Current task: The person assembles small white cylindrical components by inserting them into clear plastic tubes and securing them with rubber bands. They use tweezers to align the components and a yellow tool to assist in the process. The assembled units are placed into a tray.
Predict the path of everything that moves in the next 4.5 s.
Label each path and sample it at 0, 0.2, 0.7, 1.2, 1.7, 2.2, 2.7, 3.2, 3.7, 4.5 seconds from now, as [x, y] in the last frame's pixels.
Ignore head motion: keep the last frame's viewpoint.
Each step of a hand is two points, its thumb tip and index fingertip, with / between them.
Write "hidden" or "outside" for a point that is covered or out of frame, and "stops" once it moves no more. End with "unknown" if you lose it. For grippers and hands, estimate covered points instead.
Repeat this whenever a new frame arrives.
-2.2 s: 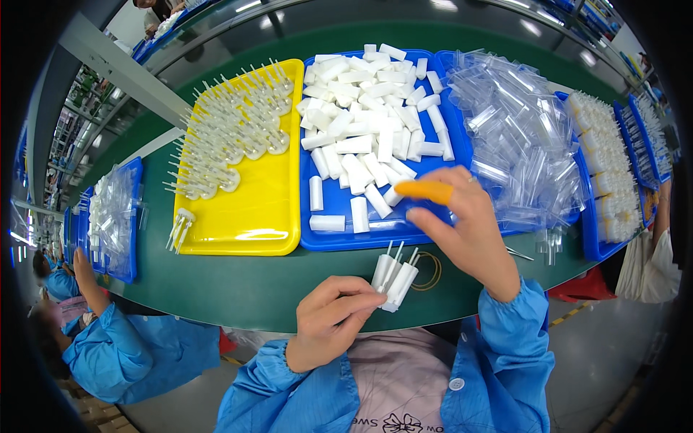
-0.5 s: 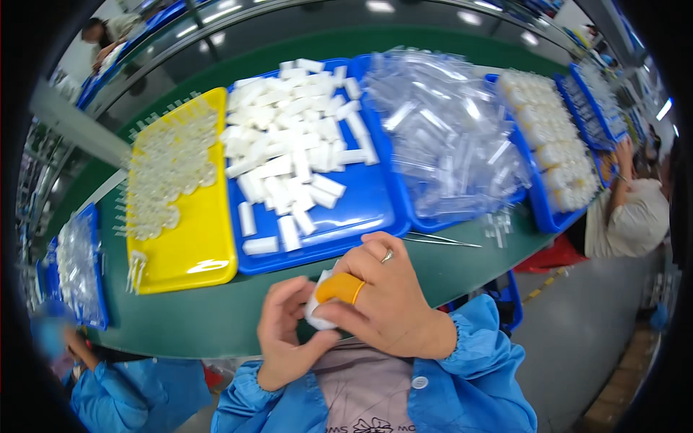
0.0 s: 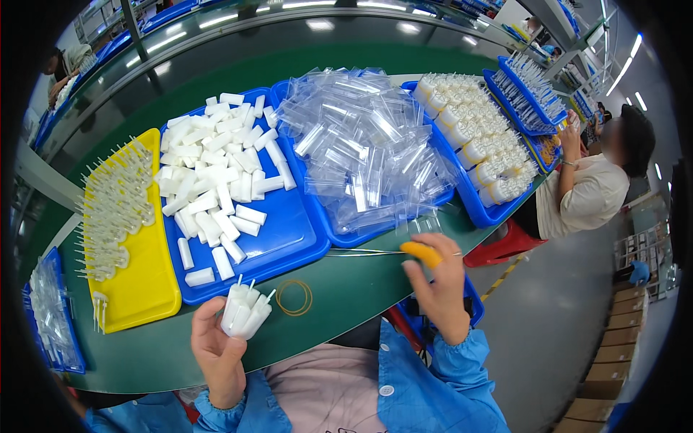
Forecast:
white pronged holder assembly: [245, 311] [243, 312] [234, 313] [235, 311] [281, 323] [291, 325] [296, 331] [284, 318] [299, 330] [284, 319]
metal tweezers: [366, 252] [366, 252] [356, 284] stops
clear plastic sleeve: hidden hidden [346, 251] [373, 267] [349, 302] [328, 318] [324, 323] [308, 323] [311, 337] hidden
left hand: [244, 337]/[220, 299] [240, 336]/[218, 300] [226, 335]/[206, 303] [229, 333]/[213, 301] [268, 345]/[263, 308] [288, 349]/[275, 317] [296, 357]/[289, 329] [282, 348]/[264, 313] [289, 359]/[274, 324] [272, 348]/[252, 317]
right hand: [409, 264]/[414, 248] [382, 266]/[387, 247] [371, 268]/[376, 250] [384, 283]/[380, 266] [374, 300]/[363, 285] [351, 300]/[345, 288] [341, 306]/[336, 295] [332, 327]/[332, 301] [333, 334]/[343, 316] [413, 267]/[432, 244]

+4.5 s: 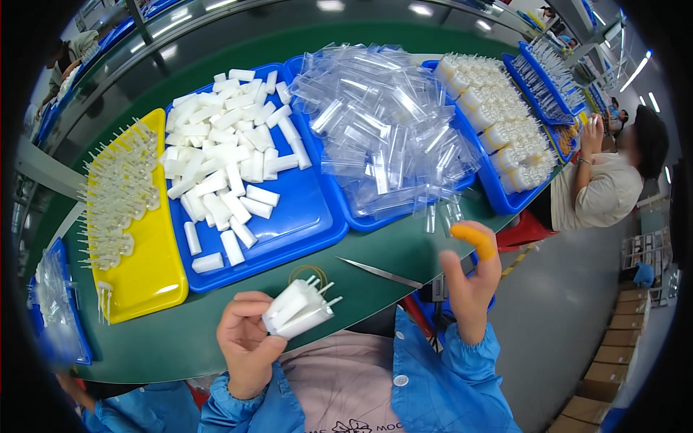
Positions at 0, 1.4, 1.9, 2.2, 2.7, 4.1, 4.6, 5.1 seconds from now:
white pronged holder assembly: [298, 309] [342, 318] [349, 324] [348, 323] [343, 307] [348, 319] [328, 309] [338, 313]
clear plastic sleeve: hidden [392, 301] [394, 305] [382, 308] [372, 306] [358, 326] hidden hidden
clear plastic sleeve: [431, 220] [431, 220] [431, 220] [431, 220] [431, 220] [431, 220] [445, 228] [430, 280]
left hand: [285, 339]/[264, 306] [331, 349]/[315, 317] [335, 356]/[330, 318] [332, 356]/[339, 321] [329, 336]/[317, 297] [354, 347]/[335, 303] [321, 340]/[299, 299] [334, 347]/[310, 303]
right hand: [435, 256]/[455, 232] [415, 286]/[413, 271] [412, 292]/[412, 279] [400, 291]/[402, 280] [401, 292]/[408, 280] [369, 332]/[378, 310] [451, 242]/[462, 233] [446, 278]/[436, 262]

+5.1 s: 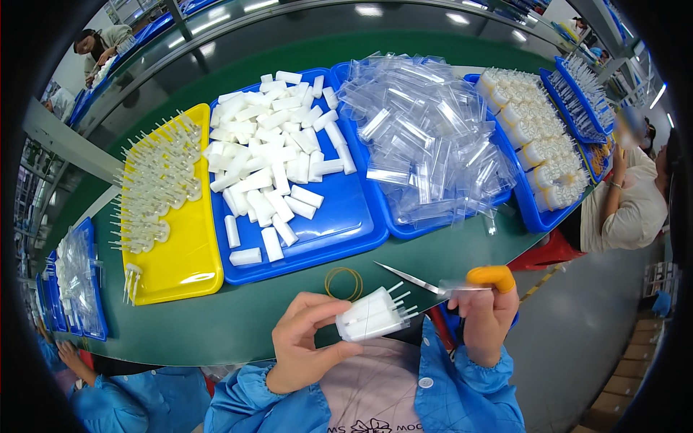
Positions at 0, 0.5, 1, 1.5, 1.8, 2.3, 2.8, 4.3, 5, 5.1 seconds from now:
white pronged holder assembly: [370, 315] [374, 320] [379, 327] [382, 329] [387, 333] [372, 315] [389, 329] [378, 307] [385, 312] [387, 313]
clear plastic sleeve: [462, 289] [417, 313] [418, 332] [420, 327] [422, 327] [412, 313] [404, 336] hidden hidden hidden
clear plastic sleeve: hidden hidden hidden hidden hidden hidden hidden [501, 259] [424, 300] [421, 302]
left hand: [362, 348]/[344, 304] [368, 351]/[358, 317] [372, 361]/[371, 324] [374, 361]/[373, 327] [379, 366]/[381, 336] [363, 348]/[352, 310] [370, 363]/[363, 321] [359, 334]/[352, 300] [373, 343]/[368, 310] [374, 344]/[372, 306]
right hand: [476, 289]/[468, 273] [434, 302]/[430, 293] [437, 331]/[441, 310] [438, 327]/[441, 310] [432, 323]/[435, 307] [432, 317]/[432, 290] [422, 340]/[435, 324] [519, 266]/[507, 254] [448, 276]/[435, 278] [448, 277]/[434, 280]

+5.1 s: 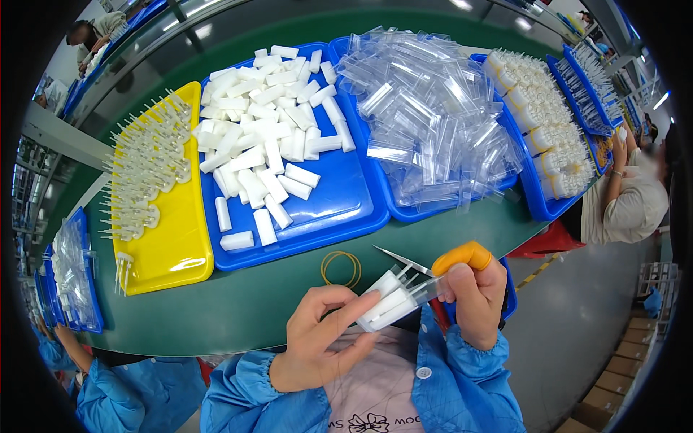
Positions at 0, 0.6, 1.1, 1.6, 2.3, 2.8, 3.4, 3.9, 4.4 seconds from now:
white pronged holder assembly: [387, 302] [396, 308] [400, 318] [393, 296] [397, 328] [359, 291] [357, 289] [382, 304] [392, 311]
clear plastic sleeve: [423, 291] [432, 298] [434, 308] [433, 294] [410, 337] hidden hidden hidden hidden
clear plastic sleeve: hidden hidden hidden hidden hidden hidden [498, 220] [464, 283] [436, 297]
left hand: [373, 334]/[371, 295] [374, 340]/[394, 309] [378, 347]/[399, 323] [378, 327]/[372, 290] [377, 363]/[371, 319] [334, 317]/[327, 274] [329, 314]/[324, 270] [362, 333]/[351, 296] [371, 344]/[373, 313]
right hand: [452, 265]/[437, 268] [457, 278]/[446, 275] [448, 289]/[440, 287] [454, 291]/[451, 268] [411, 347]/[434, 330] [508, 237]/[513, 211] [501, 229]/[512, 217] [479, 280]/[476, 264] [449, 291]/[449, 275]

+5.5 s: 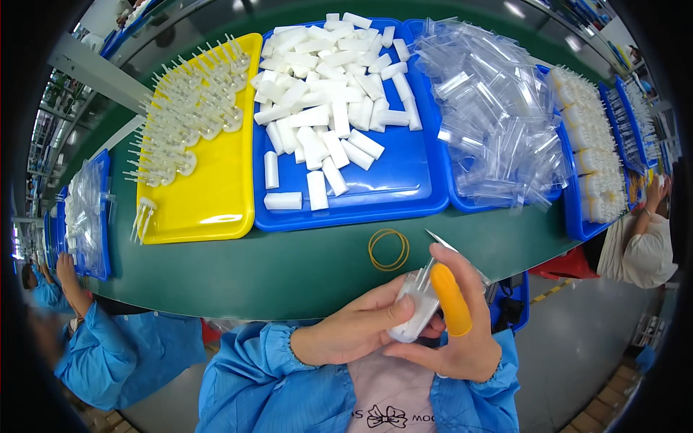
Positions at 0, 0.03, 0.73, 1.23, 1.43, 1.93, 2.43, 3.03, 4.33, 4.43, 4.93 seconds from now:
white pronged holder assembly: [414, 306] [413, 306] [351, 281] [307, 271] [364, 297] [383, 300] [330, 289] [372, 301] [387, 296] [385, 295] [391, 290]
metal tweezers: [447, 247] [447, 247] [447, 247] [447, 247] [447, 247] [447, 247] [447, 247] [447, 247] [483, 275] [479, 273] [471, 273]
yellow rubber band: [388, 250] [388, 250] [388, 250] [386, 255] [389, 275] [367, 302] [404, 306] [350, 304] [376, 303] [375, 302] [381, 298]
left hand: [406, 290]/[437, 277] [403, 286]/[436, 276] [345, 283]/[382, 243] [353, 297]/[335, 234] [394, 330]/[394, 273] [394, 319]/[394, 282] [333, 307]/[345, 272] [392, 318]/[389, 257] [403, 314]/[405, 262] [403, 314]/[404, 260] [399, 306]/[400, 258]
right hand: [394, 349]/[426, 274] [391, 350]/[423, 271] [418, 285]/[432, 248] [401, 247]/[411, 241] [397, 276]/[406, 254] [375, 349]/[363, 345] [477, 364]/[471, 342] [406, 317]/[422, 276] [444, 286]/[433, 284] [439, 285]/[427, 283] [446, 277]/[433, 279]

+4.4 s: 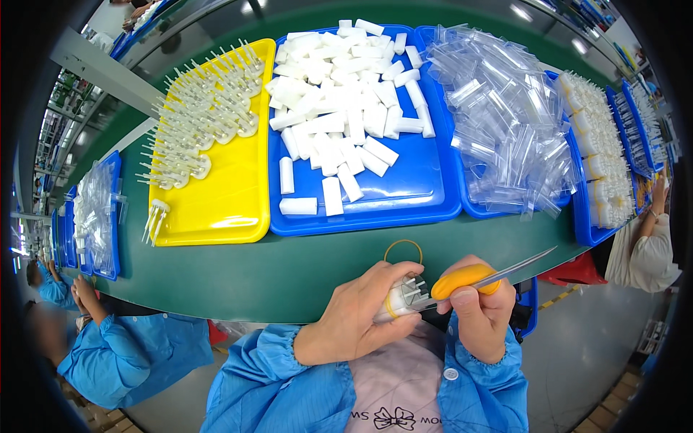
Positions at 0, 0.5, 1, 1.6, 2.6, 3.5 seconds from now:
white pronged holder assembly: [398, 300] [404, 295] [408, 295] [412, 330] [403, 308] [409, 312]
metal tweezers: [489, 278] [481, 278] [492, 283] [496, 332] [518, 306] [520, 283]
yellow rubber band: [389, 306] [394, 303] [399, 301] [400, 333] [391, 307] [405, 317]
left hand: [415, 319]/[417, 266] [411, 310]/[413, 264] [419, 317]/[419, 266] [421, 348]/[436, 303] [417, 345]/[419, 279] [419, 347]/[437, 293]
right hand: [452, 289]/[440, 288] [459, 282]/[446, 284] [459, 287]/[448, 282] [440, 356]/[441, 326] [481, 323]/[469, 302] [496, 291]/[475, 293]

